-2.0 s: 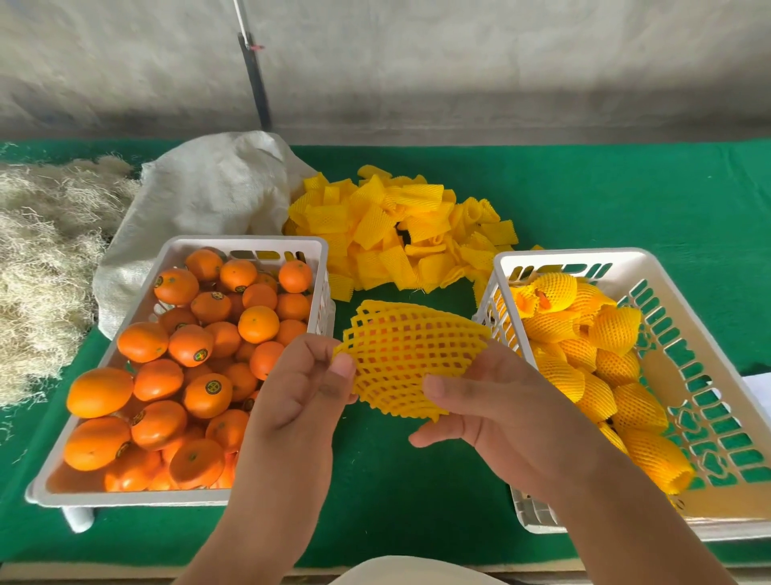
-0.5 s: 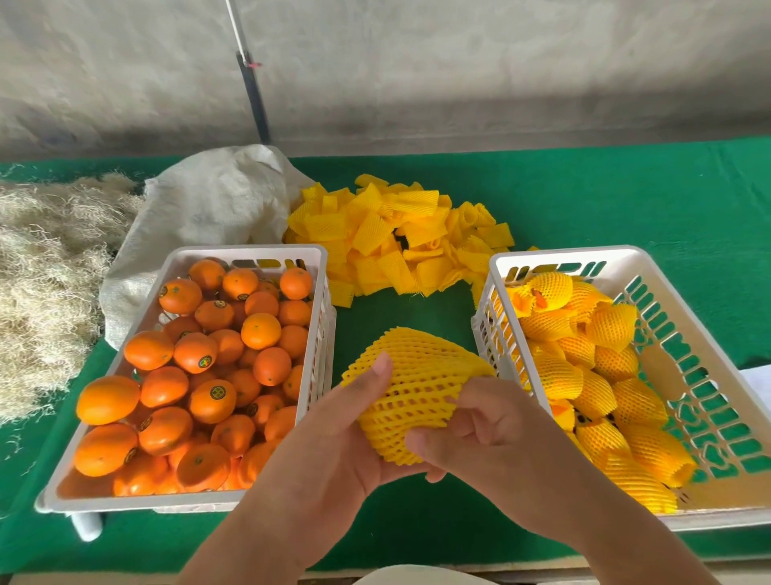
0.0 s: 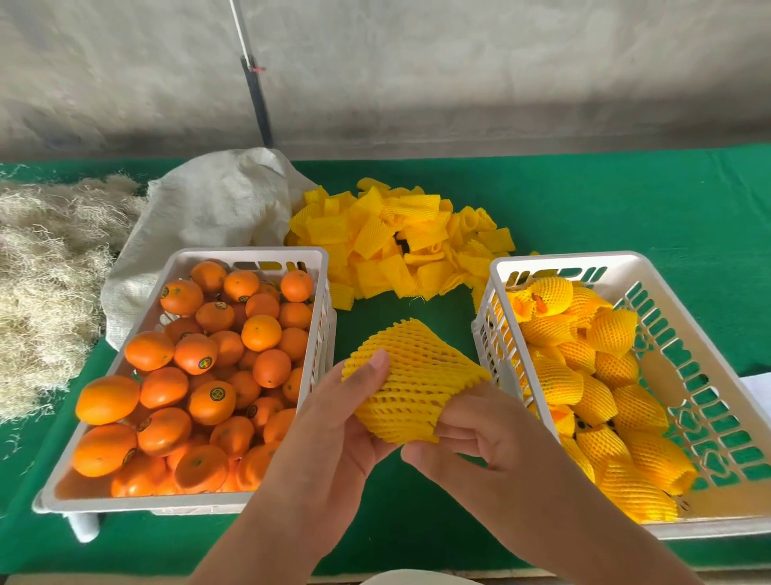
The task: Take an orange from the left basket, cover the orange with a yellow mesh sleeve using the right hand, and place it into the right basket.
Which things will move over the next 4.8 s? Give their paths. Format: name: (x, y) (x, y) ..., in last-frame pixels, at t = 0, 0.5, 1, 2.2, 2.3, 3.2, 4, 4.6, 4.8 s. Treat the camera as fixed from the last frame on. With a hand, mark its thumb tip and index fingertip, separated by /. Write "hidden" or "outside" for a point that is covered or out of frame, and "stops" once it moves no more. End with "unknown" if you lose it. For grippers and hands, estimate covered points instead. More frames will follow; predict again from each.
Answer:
orange in yellow mesh sleeve: (410, 381) (419, 399) (444, 427) (601, 411) (603, 418) (587, 406) stops
orange with sticker: (212, 402) (212, 402) (212, 402) (212, 402) (212, 402) (212, 402) (212, 402) (225, 394) (240, 386)
left hand: (385, 353)/(400, 347) (418, 394)/(397, 349) (443, 392)/(417, 368) unknown
right hand: (405, 441)/(388, 408) (454, 374)/(443, 319) (446, 383)/(429, 376) (595, 384)/(614, 383) (607, 382)/(617, 385) (474, 379)/(475, 358) (333, 406)/(334, 386) (349, 421)/(350, 402) (352, 417)/(353, 398)

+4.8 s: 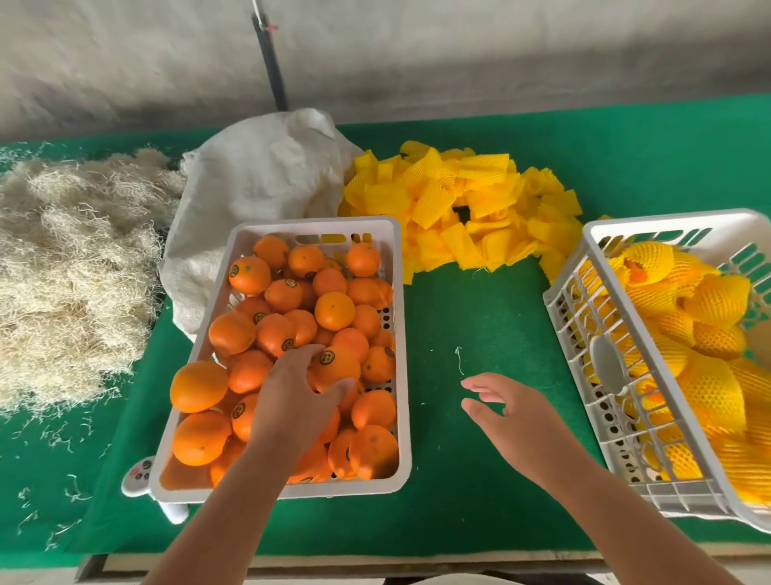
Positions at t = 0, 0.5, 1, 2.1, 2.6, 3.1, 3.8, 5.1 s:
orange with sticker: (334, 368) (383, 334) (477, 271) (493, 296) (509, 309) (491, 304) (492, 292) (502, 298)
yellow mesh sleeve: hidden hidden hidden (507, 282) (524, 279) (519, 280) (527, 286) (535, 280)
left hand: (352, 377)/(323, 343) (365, 328)/(364, 317) (465, 260)/(453, 259) (504, 262)/(493, 258) (525, 288)/(526, 291) (511, 277)/(491, 279) (509, 264)/(489, 260) (523, 272)/(510, 259)
right hand: (465, 399)/(459, 379) (521, 368)/(510, 352) (517, 268)/(519, 258) (519, 283)/(521, 281) (522, 294)/(522, 281) (528, 277)/(533, 278) (520, 290)/(535, 300) (521, 287)/(531, 299)

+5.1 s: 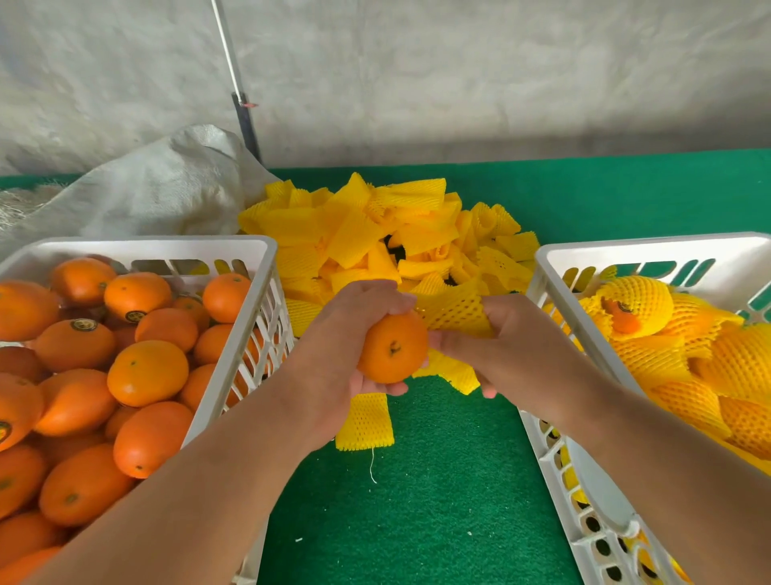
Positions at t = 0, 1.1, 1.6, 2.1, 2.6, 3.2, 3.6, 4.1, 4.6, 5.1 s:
orange with sticker: (393, 346) (387, 337) (354, 321) (380, 329) (418, 331) (440, 282) (427, 293) (437, 310) (416, 305) (428, 315)
yellow mesh sleeve: (452, 316) (449, 304) (452, 320) (435, 337) (435, 332) (476, 281) (469, 301) (479, 310) (441, 306) (447, 318)
left hand: (423, 298)/(411, 283) (410, 295)/(398, 283) (361, 271)/(346, 275) (396, 318)/(375, 297) (384, 308)/(391, 288) (399, 299)/(420, 282) (400, 280)/(435, 276) (403, 297)/(412, 290) (361, 283)/(381, 293) (390, 278)/(401, 288)
right hand: (430, 330)/(450, 352) (501, 241)/(455, 292) (484, 255)/(437, 258) (461, 276)/(404, 292) (453, 290)/(407, 286) (514, 243)/(459, 244) (484, 299)/(435, 275) (493, 307)/(443, 278) (471, 301)/(428, 271) (448, 323)/(424, 288)

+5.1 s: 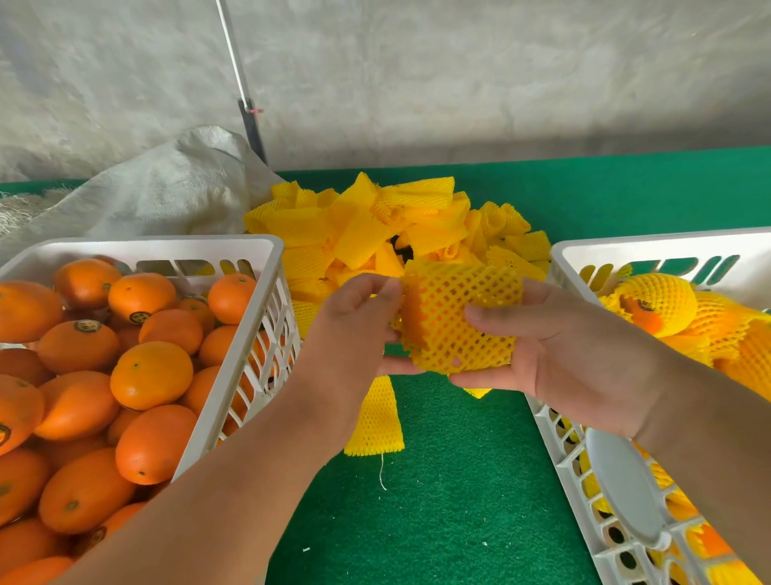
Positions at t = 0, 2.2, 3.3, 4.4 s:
orange with sticker: (441, 314) (556, 231) hidden hidden
yellow mesh sleeve: (461, 316) (550, 226) hidden hidden
light orange with sticker: (153, 375) (153, 375) (153, 375) (147, 320)
left hand: (401, 275)/(413, 286) (404, 269)/(430, 329) (434, 318)/(431, 339) (213, 320)/(201, 299)
right hand: (464, 320)/(437, 285) (516, 241)/(567, 201) (444, 376)/(438, 346) (470, 445)/(468, 418)

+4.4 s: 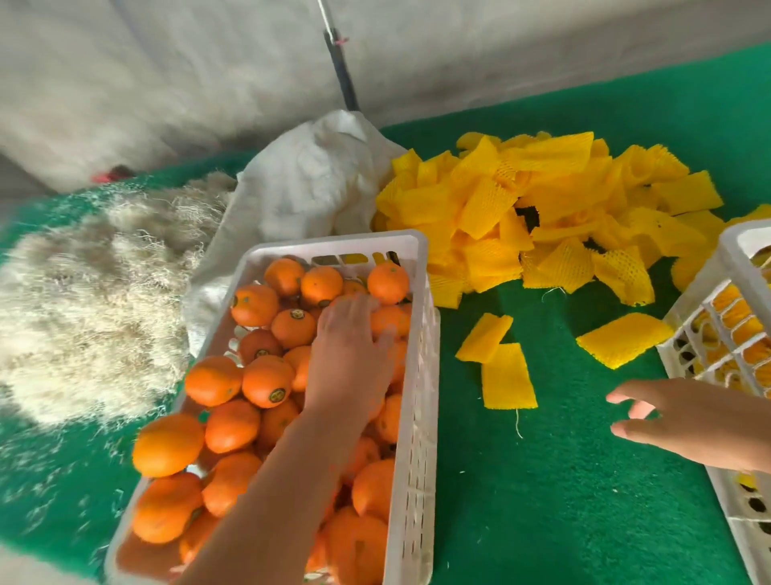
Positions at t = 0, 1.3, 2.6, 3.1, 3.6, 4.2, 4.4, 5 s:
light orange with sticker: (346, 323) (493, 338) (483, 331) hidden hidden (511, 323) (522, 305) (490, 276)
yellow mesh sleeve: hidden hidden (585, 325) (669, 353) (685, 354) (673, 344) (647, 342) (636, 359)
left hand: (390, 322)/(377, 304) (509, 324)/(484, 309) (469, 293)/(506, 295) (585, 318)/(545, 278) (378, 285)/(461, 240) (422, 275)/(500, 240) (423, 261)/(505, 233) (452, 234)/(479, 223)
right hand: (606, 422)/(600, 394) (579, 417)/(575, 390) (665, 299)/(659, 326) outside (749, 251)/outside outside/(720, 336) (747, 277)/(673, 328) (699, 333)/(646, 335)

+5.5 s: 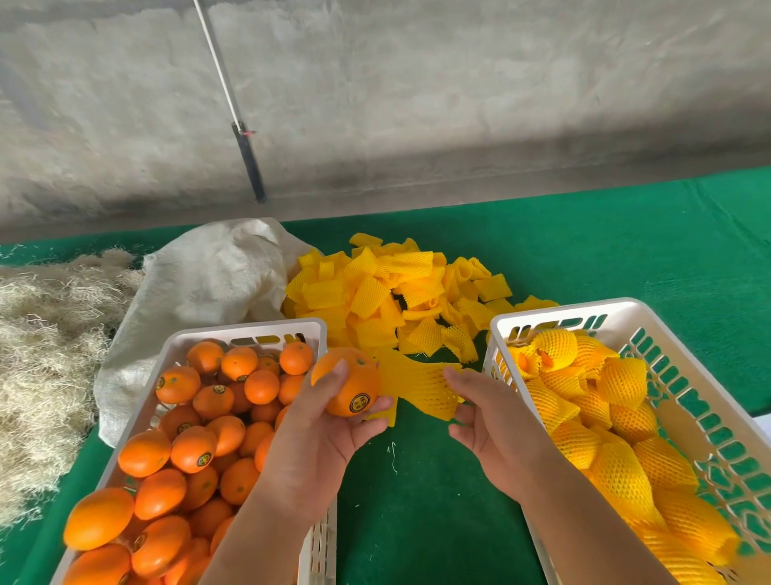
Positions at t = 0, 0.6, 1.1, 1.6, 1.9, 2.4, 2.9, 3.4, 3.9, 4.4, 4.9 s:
light orange with sticker: (346, 381) (355, 387) (358, 392) (356, 384) (355, 381) (370, 392) (379, 401) (388, 398) (390, 391) (395, 413) (357, 385)
yellow mesh sleeve: (419, 384) (428, 403) (435, 385) (430, 390) (426, 398) (414, 406) (411, 409) (418, 402) (430, 403) (436, 418) (416, 392)
left hand: (348, 368)/(363, 353) (357, 370)/(373, 356) (359, 378)/(370, 360) (346, 368)/(370, 358) (344, 361)/(370, 362) (364, 361)/(366, 374) (366, 381)/(381, 373) (373, 379)/(378, 349) (372, 380)/(381, 368) (389, 412)/(415, 406) (345, 386)/(379, 372)
right hand: (444, 371)/(431, 373) (442, 388)/(408, 387) (446, 390)/(439, 391) (455, 410)/(438, 399) (447, 417)/(432, 407) (416, 425)/(409, 432) (403, 449)/(409, 429) (413, 428)/(412, 407) (447, 408)/(421, 379) (448, 418)/(421, 392) (462, 406)/(421, 380)

